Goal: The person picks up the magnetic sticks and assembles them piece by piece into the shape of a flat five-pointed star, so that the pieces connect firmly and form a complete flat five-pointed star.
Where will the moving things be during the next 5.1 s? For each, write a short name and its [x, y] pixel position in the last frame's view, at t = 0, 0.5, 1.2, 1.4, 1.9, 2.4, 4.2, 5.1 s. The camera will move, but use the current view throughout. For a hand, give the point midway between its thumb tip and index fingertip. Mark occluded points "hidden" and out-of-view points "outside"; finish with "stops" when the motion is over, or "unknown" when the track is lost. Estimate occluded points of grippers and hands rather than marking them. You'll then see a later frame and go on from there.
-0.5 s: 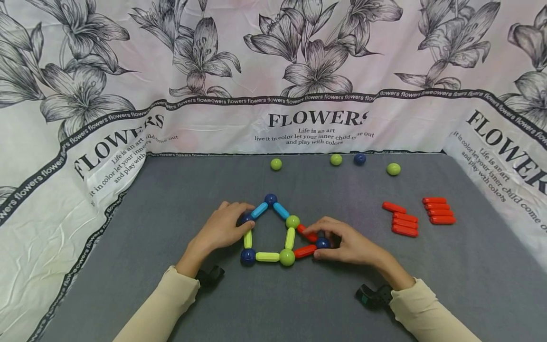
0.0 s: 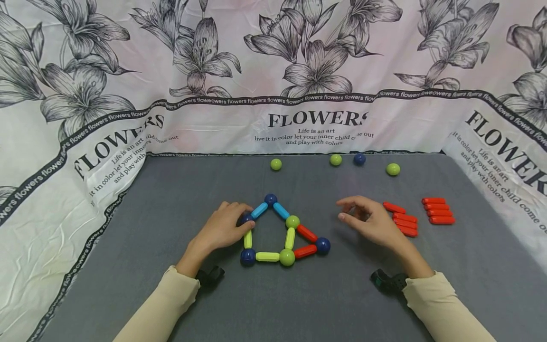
magnetic stick and ball assembly: [278, 236] [277, 236] [278, 236] [278, 236] [271, 243] [276, 244] hidden [273, 246]
red magnetic stick: [394, 207] [393, 207] [363, 202] [331, 229] [309, 266] [312, 245] stops
red magnetic stick: [406, 218] [406, 218] [406, 218] [406, 218] [406, 218] [406, 218] [403, 216] [388, 200]
dark blue magnetic ball: [323, 246] [323, 246] [323, 246] [323, 246] [296, 282] [294, 284] [284, 287] [284, 287]
right hand: [344, 210] [388, 203] [361, 207] [333, 231] [310, 264] [310, 248] [399, 207] [386, 203]

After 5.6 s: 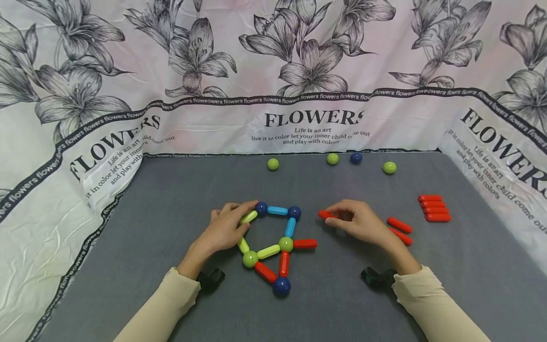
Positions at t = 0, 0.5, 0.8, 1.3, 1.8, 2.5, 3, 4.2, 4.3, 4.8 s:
red magnetic stick: [329, 216] [307, 217] [309, 219] stops
green magnetic ball: [389, 167] [389, 167] [389, 167] [389, 167] [389, 167] [389, 167] [389, 167] [385, 168] [380, 167] [335, 204]
right hand: [330, 217] [310, 219] [311, 224] [308, 230] [308, 229] [318, 216] [347, 178] [383, 166] [378, 165] [336, 206]

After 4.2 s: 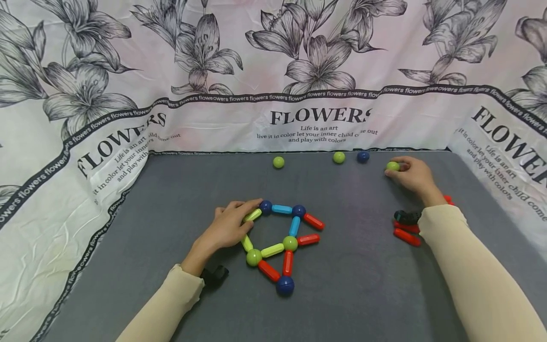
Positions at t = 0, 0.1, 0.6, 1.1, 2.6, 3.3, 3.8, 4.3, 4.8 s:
red magnetic stick: [309, 239] [309, 239] [309, 239] [309, 239] [308, 240] [297, 252] stops
red magnetic stick: [314, 221] [314, 221] [314, 221] [314, 221] [311, 223] [305, 235] [306, 235] [306, 235] [311, 238]
green magnetic ball: [392, 167] [388, 166] [342, 204] [329, 231] [325, 235] [317, 253] [316, 253] [316, 253] [318, 257]
dark blue magnetic ball: [285, 286] [285, 286] [285, 286] [285, 286] [285, 286] [260, 292] [257, 286] [257, 286] [253, 278]
right hand: [391, 165] [386, 164] [342, 205] [331, 233] [320, 235] [330, 236] [381, 215] [399, 224] [404, 225]

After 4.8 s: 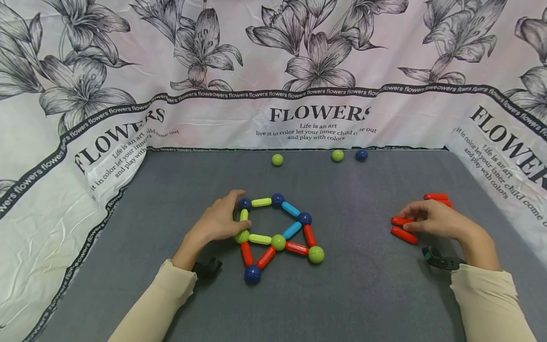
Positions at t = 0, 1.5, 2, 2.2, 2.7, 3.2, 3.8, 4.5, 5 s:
magnetic stick and ball assembly: [273, 237] [276, 241] [271, 240] [272, 240] [273, 240] [272, 239] [272, 239] [268, 233] [271, 226]
red magnetic stick: [297, 249] [284, 266] [277, 265] [277, 264] [277, 264] [277, 264] [277, 264] [271, 256] [277, 249]
red magnetic stick: [309, 236] [305, 263] [299, 263] [298, 263] [298, 263] [298, 263] [298, 263] [292, 254] [296, 245]
red magnetic stick: [403, 222] [324, 219] [313, 212] [314, 213] [313, 214] [313, 214] [313, 214] [306, 207] [301, 198]
red magnetic stick: [404, 235] [404, 235] [404, 235] [404, 235] [404, 235] [400, 231] [395, 227] [334, 219] [317, 225]
green magnetic ball: [316, 255] [298, 284] [289, 283] [288, 283] [288, 283] [288, 283] [288, 283] [284, 273] [292, 264]
dark blue magnetic ball: [252, 275] [234, 263] [229, 257] [228, 256] [228, 256] [228, 256] [228, 256] [224, 252] [229, 253]
left hand: [252, 207] [265, 208] stops
right hand: [402, 223] [324, 220] [313, 213] [313, 214] [329, 206] [368, 216] [392, 230] [331, 221] [316, 227]

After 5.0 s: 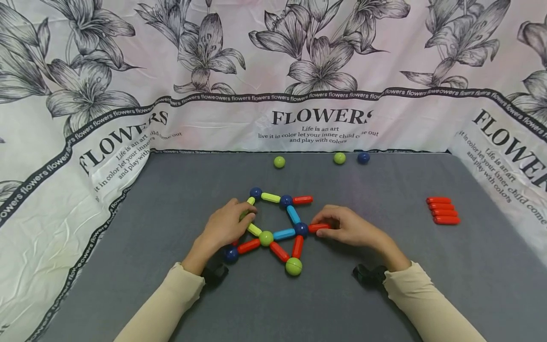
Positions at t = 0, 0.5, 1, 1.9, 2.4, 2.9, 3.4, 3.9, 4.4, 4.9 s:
red magnetic stick: [297, 247] [298, 248] [299, 256] stops
red magnetic stick: [303, 200] [305, 201] [311, 208] stops
green magnetic ball: [293, 266] [293, 268] [293, 276] stops
right hand: [318, 229] [316, 226] [322, 212] [323, 216] [322, 221] [322, 221] [322, 221] [322, 221] [323, 214] [348, 186]

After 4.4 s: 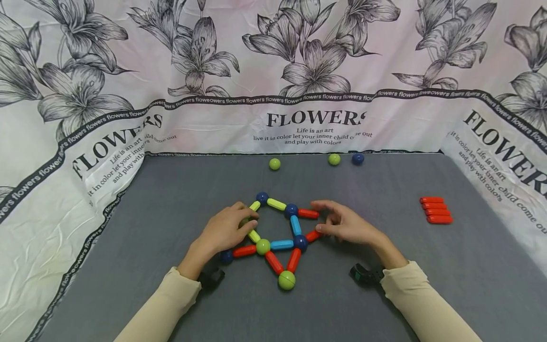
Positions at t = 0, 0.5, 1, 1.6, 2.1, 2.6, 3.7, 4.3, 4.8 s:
red magnetic stick: [274, 262] [274, 262] [274, 262] [274, 262] [274, 262] [274, 262] [274, 262] [268, 263] [262, 257]
red magnetic stick: [294, 259] [294, 259] [294, 259] [294, 259] [294, 259] [294, 259] [294, 259] [288, 262] [282, 261]
green magnetic ball: [286, 280] [286, 280] [286, 280] [286, 280] [286, 280] [286, 280] [286, 280] [279, 281] [268, 277]
dark blue magnetic ball: [358, 159] [358, 159] [358, 159] [353, 164] [338, 194] [325, 214] [324, 219] [323, 222] [325, 230]
right hand: [318, 215] [343, 187] [365, 162] [353, 162] [338, 192] [322, 216] [319, 224] [318, 226] [322, 233]

